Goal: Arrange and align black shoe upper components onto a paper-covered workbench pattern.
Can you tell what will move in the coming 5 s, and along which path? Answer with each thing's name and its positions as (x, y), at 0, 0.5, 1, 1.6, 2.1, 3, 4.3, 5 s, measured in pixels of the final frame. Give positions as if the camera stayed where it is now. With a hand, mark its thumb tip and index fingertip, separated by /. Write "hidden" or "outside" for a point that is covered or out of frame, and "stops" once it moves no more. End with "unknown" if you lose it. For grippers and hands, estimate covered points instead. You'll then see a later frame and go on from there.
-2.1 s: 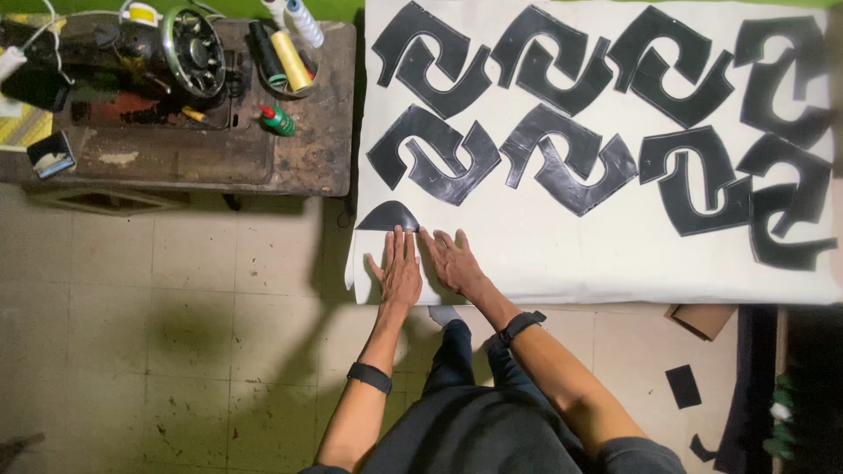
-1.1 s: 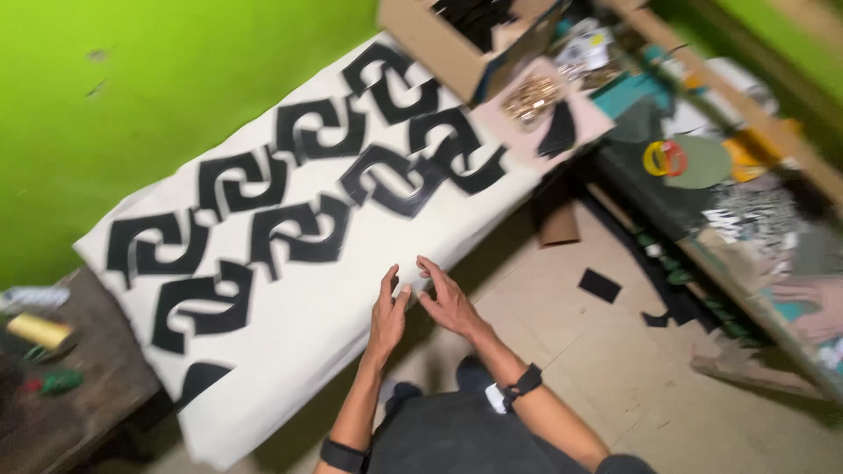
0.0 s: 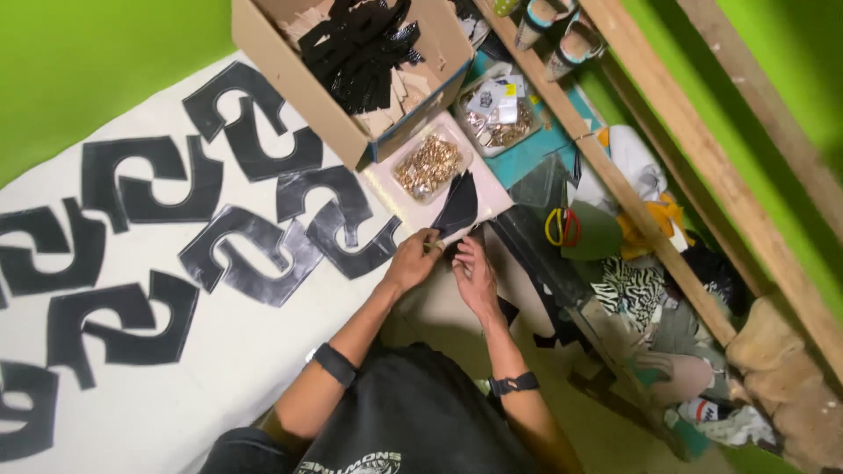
stack of black half-moon leather pieces: (457, 205) (454, 196) (461, 190) (418, 232) (310, 279) (253, 290) (286, 298) (286, 298)
left hand: (439, 244)/(435, 232) (438, 208)/(431, 192) (451, 202)/(440, 184) (413, 251)/(396, 238) (298, 320)/(284, 310) (239, 318)/(227, 320) outside outside
right hand: (457, 261)/(464, 234) (462, 203)/(475, 187) (463, 190)/(480, 172) (423, 235)/(428, 214) (299, 294)/(300, 270) (214, 312)/(203, 291) outside outside

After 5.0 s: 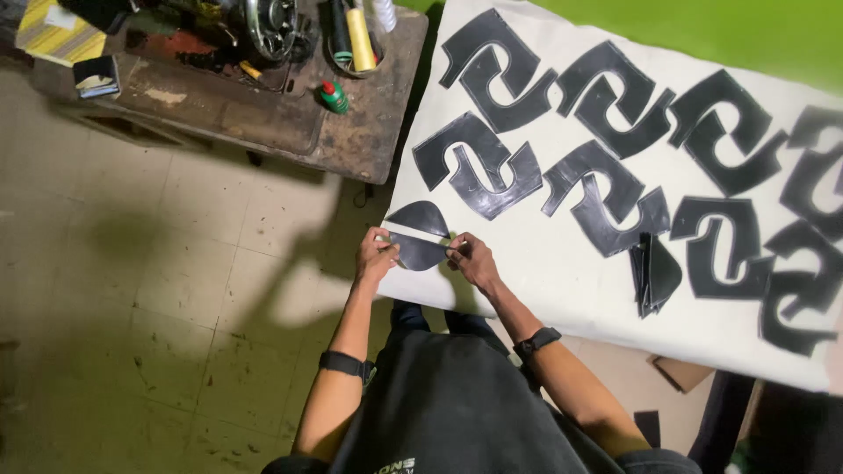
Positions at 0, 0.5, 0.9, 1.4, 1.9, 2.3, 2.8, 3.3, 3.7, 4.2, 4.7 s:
black half-moon leather piece: (419, 253) (389, 232) (371, 226) (368, 224) (367, 224) (369, 225) (372, 223) (373, 219) (371, 238) (339, 275) (487, 309)
left hand: (398, 248)/(390, 236) (375, 230)/(372, 224) (361, 226)/(357, 222) (359, 224)/(356, 221) (358, 227)/(354, 224) (358, 230)/(356, 227) (362, 230)/(359, 228) (367, 233)/(367, 229) (357, 278)/(375, 252) (346, 306)/(356, 279) (333, 347)/(344, 318)
right hand: (451, 248)/(455, 248) (428, 242)/(434, 239) (414, 235)/(423, 232) (410, 234)/(423, 230) (409, 236)/(421, 232) (410, 236)/(422, 231) (410, 235)/(423, 229) (399, 250)/(398, 235) (393, 282)/(385, 249) (370, 308)/(369, 277) (361, 348)/(361, 315)

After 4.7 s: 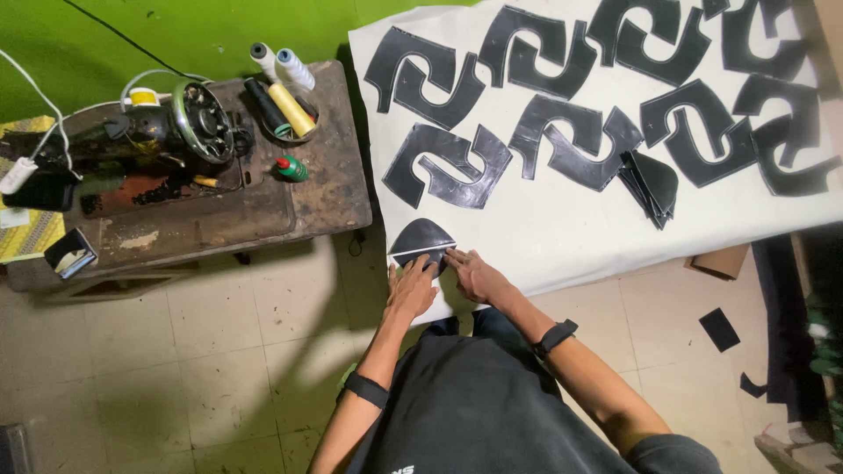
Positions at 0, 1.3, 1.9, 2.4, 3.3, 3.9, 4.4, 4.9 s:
stack of black half-moon leather pieces: (651, 187) (651, 187) (663, 165) (723, 122) (830, 92) stops
black half-moon leather piece: hidden hidden hidden hidden (597, 136) (599, 160) (572, 175) (569, 183)
left hand: (435, 291)/(433, 264) (605, 291)/(594, 283) (677, 184)/(662, 175) (684, 152)/(667, 153) (599, 153)/(590, 150) (581, 173)/(579, 162) (549, 185)/(543, 177) (541, 195)/(540, 188)
right hand: (459, 285)/(446, 256) (631, 299)/(623, 278) (696, 180)/(719, 155) (735, 132)/(740, 121) (651, 129)/(650, 118) (615, 158)/(607, 149) (602, 176)/(601, 165) (599, 184)/(598, 177)

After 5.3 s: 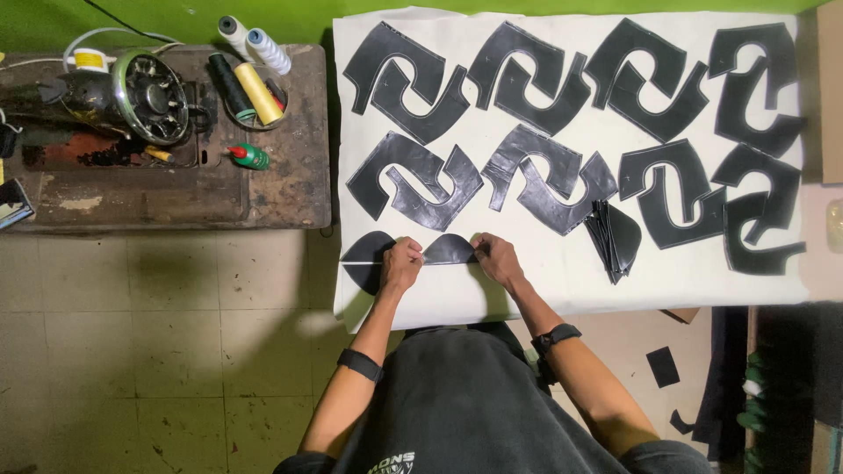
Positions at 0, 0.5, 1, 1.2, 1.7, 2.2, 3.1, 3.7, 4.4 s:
left hand: (421, 259)/(418, 250) (415, 256)/(415, 248) (416, 254)/(417, 248) (415, 255)/(417, 248) (415, 256)/(416, 248) (417, 256)/(416, 244) (433, 281)/(440, 258) (441, 289)/(443, 251) (439, 294)/(441, 255)
right hand: (477, 252)/(476, 248) (476, 255)/(474, 251) (477, 257)/(474, 251) (477, 256)/(475, 252) (475, 257)/(476, 252) (475, 253)/(478, 244) (471, 282)/(456, 255) (466, 278)/(453, 247) (471, 306)/(466, 254)

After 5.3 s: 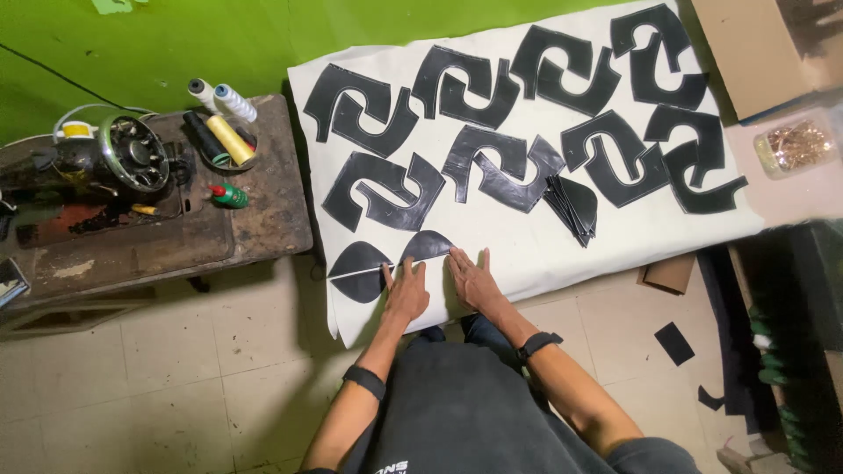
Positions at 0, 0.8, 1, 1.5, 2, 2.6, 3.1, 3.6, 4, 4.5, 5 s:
stack of black half-moon leather pieces: (572, 208) (572, 208) (572, 208) (589, 176) (603, 164) (599, 156) stops
black half-moon leather piece: hidden hidden hidden (597, 153) (621, 131) (599, 138) (530, 196) (490, 195) (466, 226) (459, 230) (453, 224)
left hand: (420, 290)/(419, 262) (500, 244)/(500, 225) (527, 220)/(528, 201) (585, 161)/(582, 145) (621, 143)/(616, 129) (580, 137)/(573, 129) (505, 209)/(500, 204) (479, 224)/(472, 223) (450, 219)/(437, 208) (437, 232)/(432, 230) (431, 228)/(426, 226)
right hand: (460, 281)/(452, 255) (540, 256)/(536, 232) (567, 230)/(565, 207) (607, 177)/(613, 165) (628, 149)/(634, 137) (619, 141)/(615, 137) (557, 195)/(557, 179) (499, 203)/(504, 190) (473, 218)/(468, 210) (482, 217)/(485, 216) (477, 209)/(480, 209)

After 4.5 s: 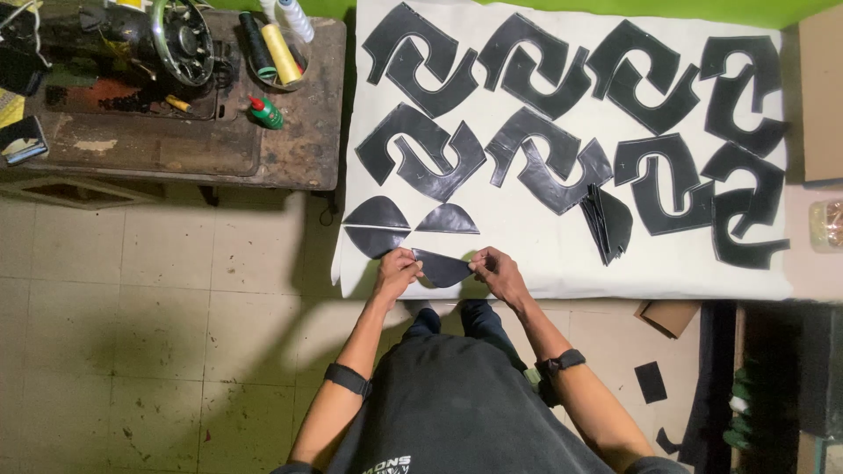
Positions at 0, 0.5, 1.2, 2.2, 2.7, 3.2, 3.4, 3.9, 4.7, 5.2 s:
black half-moon leather piece: (444, 270) (439, 258) (435, 250) stops
left hand: (420, 264)/(416, 260) (415, 256)/(411, 251) (408, 244)/(408, 243) stops
right hand: (471, 265)/(474, 262) (469, 252)/(471, 252) (467, 244)/(474, 242) (465, 240)/(471, 239) stops

